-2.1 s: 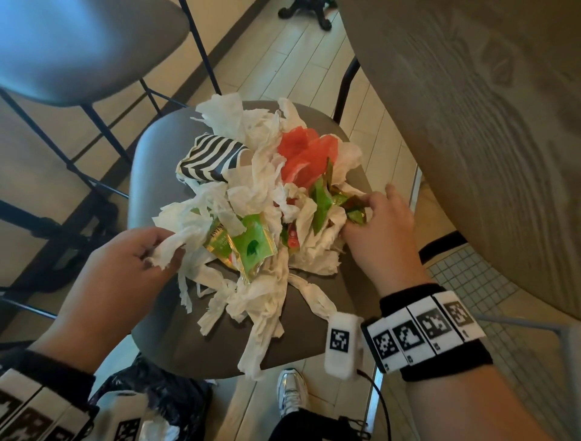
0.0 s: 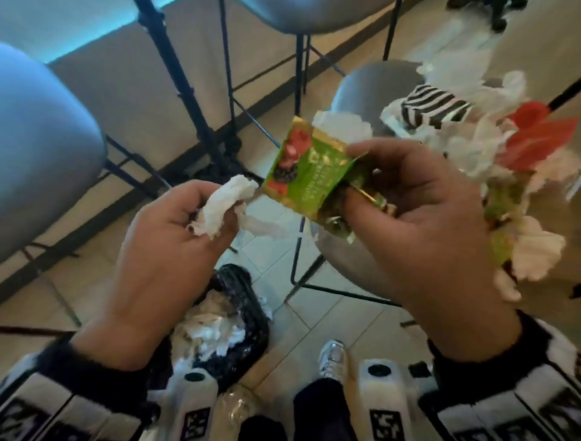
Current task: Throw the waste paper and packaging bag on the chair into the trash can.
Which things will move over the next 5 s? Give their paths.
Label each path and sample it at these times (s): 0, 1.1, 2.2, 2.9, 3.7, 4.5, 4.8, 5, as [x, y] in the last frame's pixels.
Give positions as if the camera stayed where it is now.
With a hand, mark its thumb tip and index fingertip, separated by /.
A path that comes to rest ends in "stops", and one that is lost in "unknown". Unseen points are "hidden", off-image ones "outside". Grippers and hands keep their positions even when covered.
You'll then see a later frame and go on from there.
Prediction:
crumpled white tissue: [427, 252] [427, 252] [427, 252] [432, 241] [474, 191] [158, 308] [166, 347] [166, 347]
folded white tissue strip: [489, 275] [489, 275] [489, 275] [523, 245] outside [205, 303] [200, 322] [198, 328]

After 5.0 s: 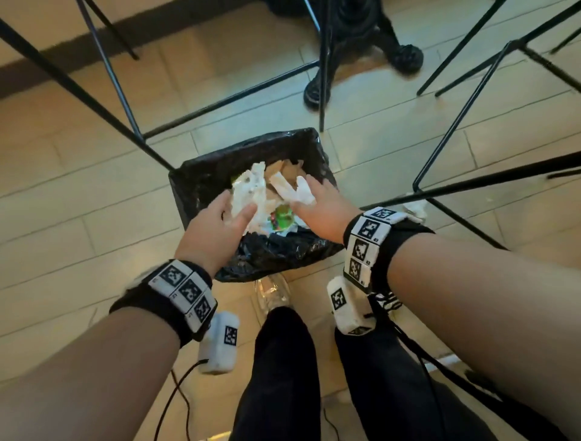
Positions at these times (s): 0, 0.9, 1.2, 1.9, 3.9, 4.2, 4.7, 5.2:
green tea wrapper: outside outside outside outside outside [202, 167] [253, 197] [253, 197]
white tissue wad: hidden outside outside outside outside [303, 140] [283, 207] [283, 207]

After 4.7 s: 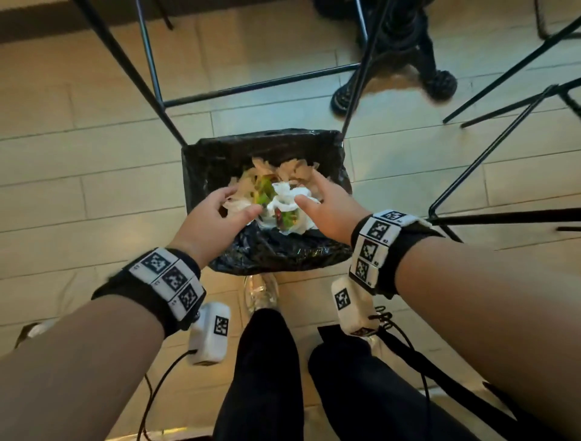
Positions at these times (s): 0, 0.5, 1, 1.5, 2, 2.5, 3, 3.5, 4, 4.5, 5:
black and white striped paper cup: outside outside outside outside outside outside outside [337, 40] [244, 178] [258, 190] [258, 190]
red plastic bag with tissue: hidden hidden hidden hidden hidden hidden hidden outside [307, 188] [290, 203] [290, 203]
left hand: [259, 205]/[241, 188] [449, 101]/[446, 108] unknown
right hand: [292, 194]/[305, 169] outside unknown

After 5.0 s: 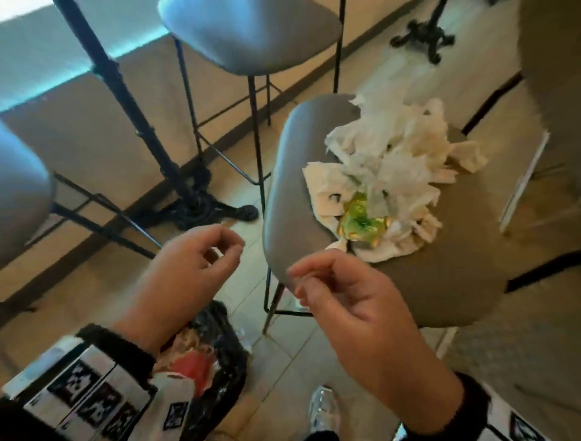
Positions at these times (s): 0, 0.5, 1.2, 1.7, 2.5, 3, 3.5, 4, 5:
green and gold foil packet: [363, 225] [363, 225] [344, 182] [226, 295] [97, 419] [164, 396] stops
white tissue with berry wrapper: [404, 186] [404, 186] [431, 170] [302, 258] [158, 355] [180, 382] stops
white napkin with torn strip: [325, 189] [325, 189] [325, 189] [325, 189] [325, 189] [325, 189] [325, 189] [325, 189] [409, 218]
torn green tea wrapper: hidden hidden [426, 223] [426, 223] [426, 223] [426, 223] [426, 223] [426, 223] [438, 223]
left hand: [241, 250]/[245, 252] [372, 218]/[329, 169] [355, 176]/[350, 176] unknown
right hand: [301, 286]/[282, 283] [413, 209]/[441, 165] [459, 159]/[456, 151] unknown

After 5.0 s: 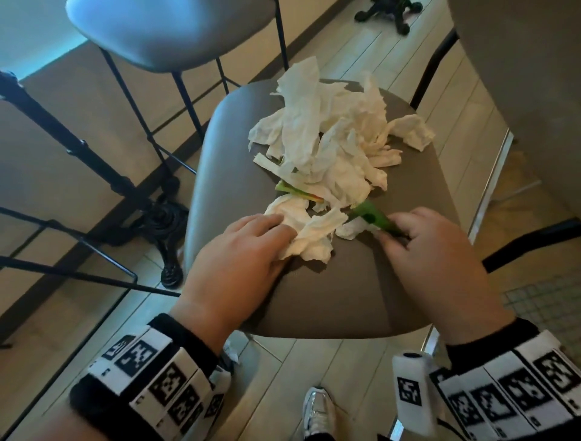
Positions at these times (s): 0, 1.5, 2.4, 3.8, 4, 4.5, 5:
white napkin with torn strip: [304, 227] outside outside hidden hidden hidden hidden
torn green tea wrapper: [372, 218] [118, 393] hidden hidden hidden hidden hidden
long torn white tissue: [295, 114] [295, 114] [295, 114] [303, 116] [301, 123] [220, 39] outside
large crumpled white tissue: [356, 132] [356, 132] [356, 132] [350, 100] [361, 77] outside outside
left hand: [285, 260]/[292, 244] outside unknown
right hand: [377, 230]/[375, 229] [124, 403]/[133, 402] [94, 420]/[73, 419] [364, 94]/[360, 94] [380, 65]/[377, 68] outside outside

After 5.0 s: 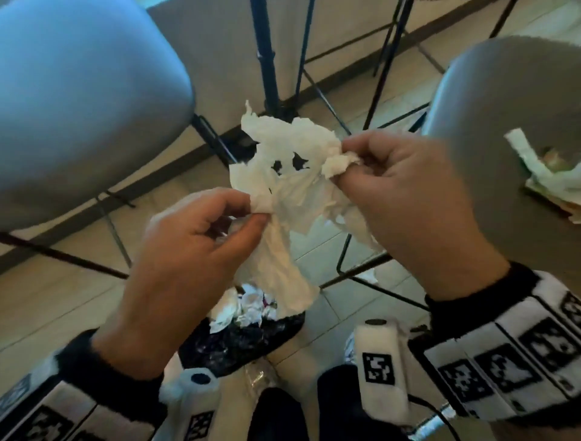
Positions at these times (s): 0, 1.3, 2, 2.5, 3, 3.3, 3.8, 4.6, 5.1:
long torn white tissue: [272, 246] [220, 316] hidden hidden hidden hidden hidden hidden hidden
large crumpled white tissue: [304, 168] [242, 295] hidden hidden hidden hidden hidden hidden hidden
white napkin with green wrapper: [553, 187] [553, 187] [553, 187] [567, 180] [558, 159] [348, 163] [178, 295] [205, 318] hidden
thin crumpled white tissue: [556, 177] [556, 177] [556, 177] [570, 184] outside [558, 109] [238, 260] [236, 305] hidden
left hand: [275, 215]/[274, 213] [227, 286]/[234, 286] outside outside/[565, 202] [551, 176]/[548, 178] [353, 181]/[361, 184] [176, 296]/[172, 280] [196, 335]/[194, 327] [378, 186]/[384, 191]
right hand: [326, 157]/[322, 150] [273, 285]/[260, 282] outside outside outside [544, 114]/[555, 102] [241, 259]/[246, 257] [257, 320]/[259, 304] [533, 223]/[517, 200]

